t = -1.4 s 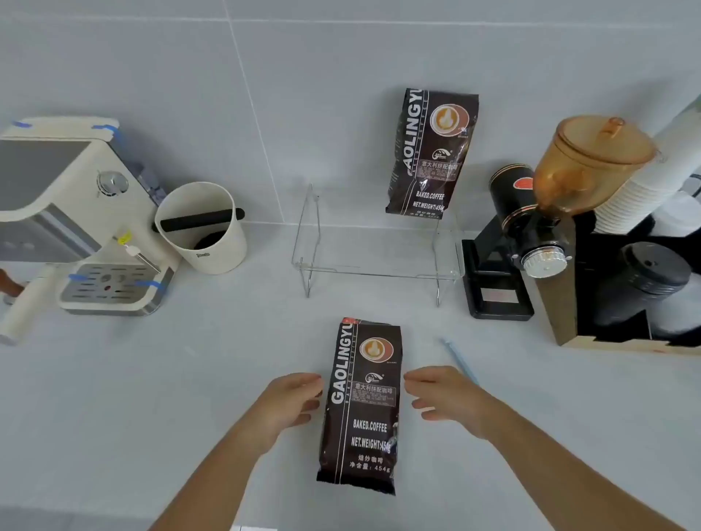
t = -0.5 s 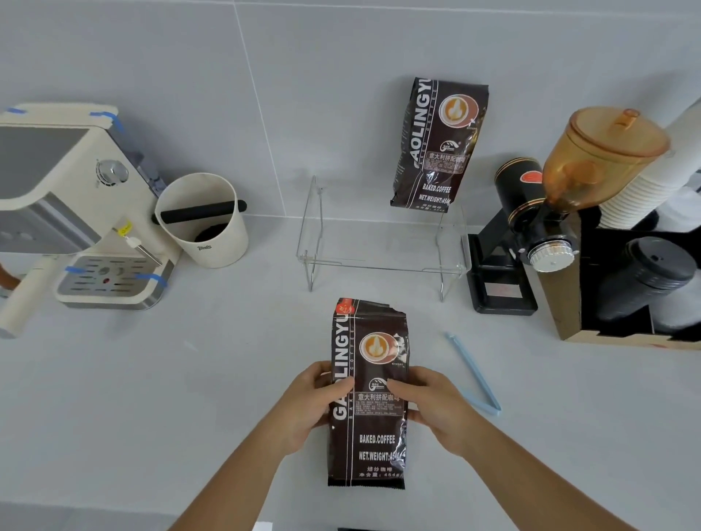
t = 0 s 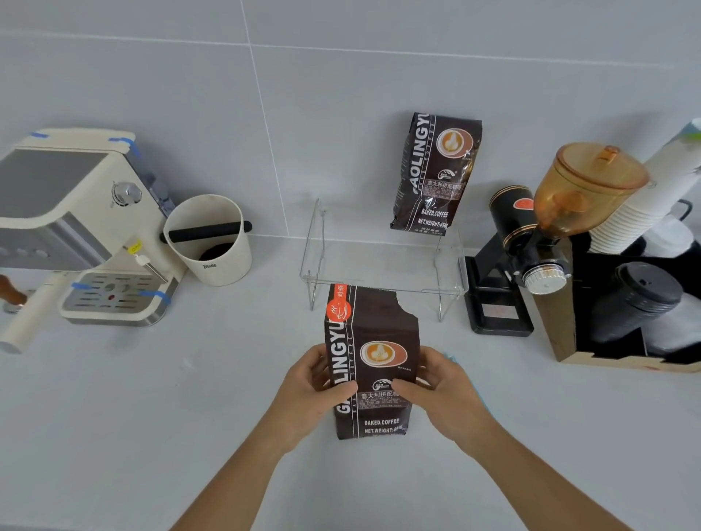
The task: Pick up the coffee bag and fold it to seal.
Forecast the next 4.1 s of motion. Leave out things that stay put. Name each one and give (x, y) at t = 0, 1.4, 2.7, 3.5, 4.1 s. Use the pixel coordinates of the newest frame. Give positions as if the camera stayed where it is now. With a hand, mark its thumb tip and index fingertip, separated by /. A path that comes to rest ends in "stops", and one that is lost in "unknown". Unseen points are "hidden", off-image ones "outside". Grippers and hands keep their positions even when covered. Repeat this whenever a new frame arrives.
dark brown coffee bag: (372, 374) (371, 387) (369, 396) stops
left hand: (358, 386)/(348, 354) (334, 321)/(344, 342) (351, 356)/(360, 340) (347, 367)/(357, 363) (341, 369)/(354, 369)
right hand: (390, 383)/(395, 355) (391, 346)/(393, 326) (389, 341)/(380, 342) (402, 372)/(384, 364) (440, 363)/(433, 351)

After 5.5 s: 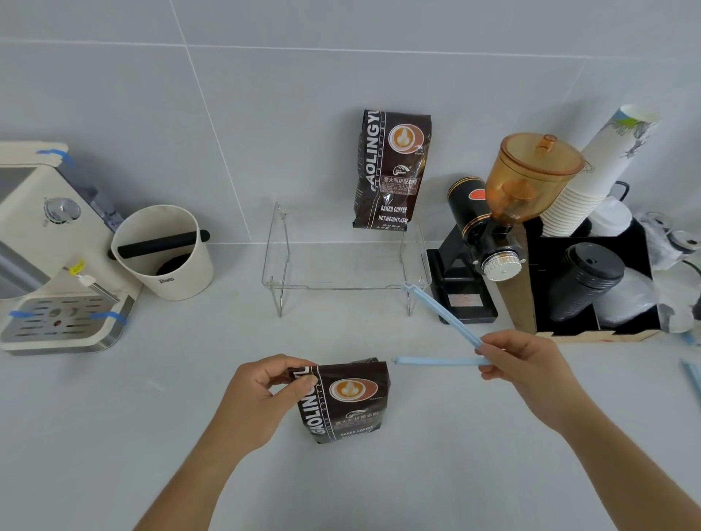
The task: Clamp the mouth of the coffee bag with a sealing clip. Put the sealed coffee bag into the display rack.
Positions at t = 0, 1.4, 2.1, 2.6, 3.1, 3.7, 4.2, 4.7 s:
dark brown coffee bag: (344, 404) (343, 402) (336, 400) (336, 400) (335, 398) (340, 395) (345, 395) (342, 343)
light blue sealing clip: (449, 339) (325, 368) (315, 363) (312, 366) (312, 365) (324, 359) (333, 356) (323, 289)
left hand: (309, 379)/(319, 370) (305, 382)/(316, 367) (292, 386)/(292, 351) (293, 380)/(263, 380) (292, 375)/(258, 381) (307, 392)/(295, 376) (316, 412)/(316, 386) (305, 360)/(308, 339)
right hand: (482, 352)/(476, 352) (385, 374)/(375, 360) (373, 365)/(364, 357) (377, 363)/(367, 355) (369, 366)/(366, 361) (368, 397)/(359, 355) (373, 404)/(365, 376) (371, 353)/(363, 334)

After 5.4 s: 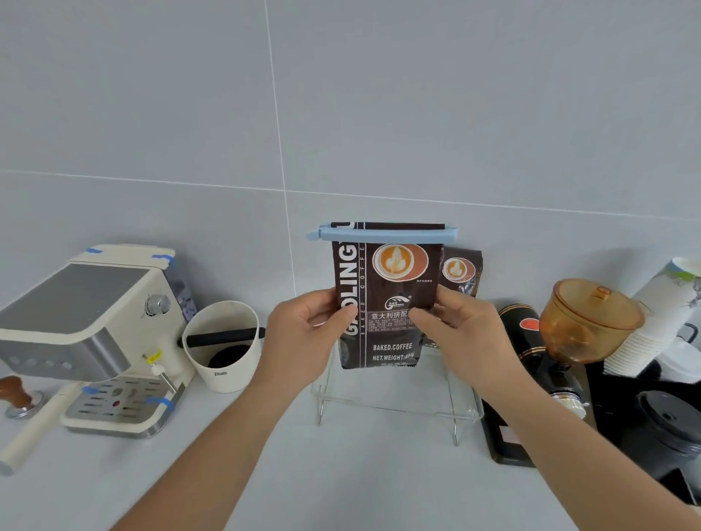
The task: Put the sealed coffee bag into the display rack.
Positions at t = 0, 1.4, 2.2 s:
dark brown coffee bag: (386, 300) (370, 288) (367, 285)
light blue sealing clip: (386, 234) (372, 243) (368, 237)
left hand: (351, 307)/(359, 290) (347, 294)/(356, 278) (341, 282)/(343, 271)
right hand: (412, 311)/(404, 291) (386, 297)/(381, 277) (395, 288)/(384, 276)

